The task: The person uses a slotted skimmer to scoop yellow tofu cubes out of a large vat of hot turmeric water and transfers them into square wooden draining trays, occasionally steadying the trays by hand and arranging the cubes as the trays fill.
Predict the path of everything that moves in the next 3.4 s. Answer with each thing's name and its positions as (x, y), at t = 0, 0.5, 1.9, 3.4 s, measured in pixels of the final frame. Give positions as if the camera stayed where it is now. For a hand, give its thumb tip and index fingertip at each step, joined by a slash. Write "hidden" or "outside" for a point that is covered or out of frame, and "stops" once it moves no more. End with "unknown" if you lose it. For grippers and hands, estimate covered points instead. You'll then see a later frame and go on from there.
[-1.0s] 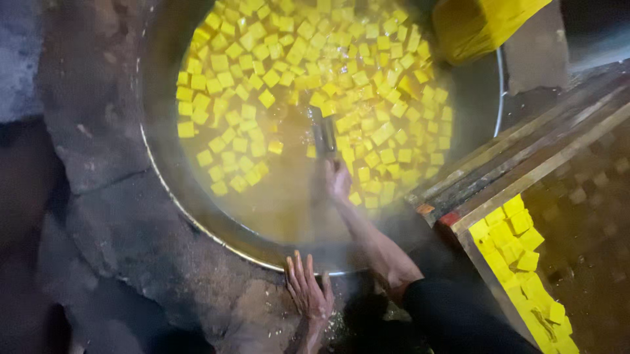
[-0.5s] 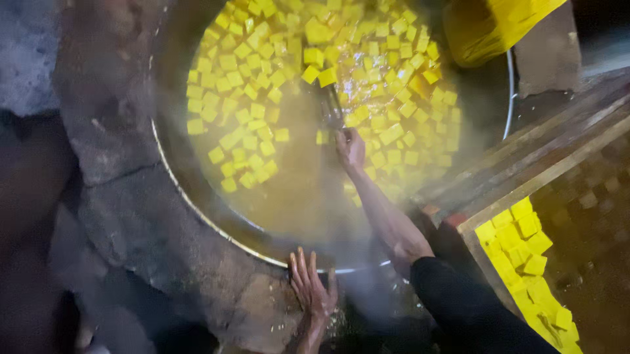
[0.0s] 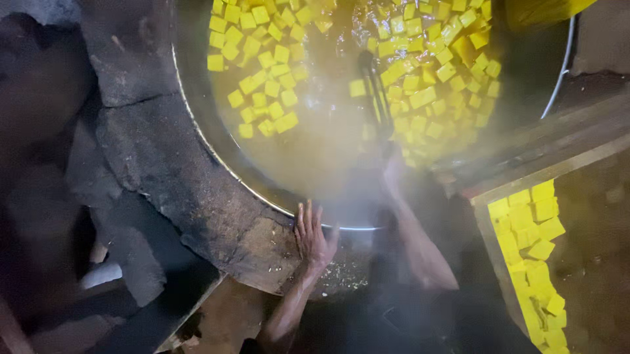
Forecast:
slotted metal skimmer: (377, 101) (332, 132) (384, 61) (584, 263)
scoop of yellow tofu cubes: hidden hidden outside (527, 229)
left hand: (337, 226)/(318, 205) (334, 226)/(315, 206) (309, 212)/(301, 206) (474, 229)/(490, 228)
right hand: (371, 144)/(375, 141) (347, 129)/(352, 128) (412, 139)/(403, 136) (572, 311)/(590, 311)

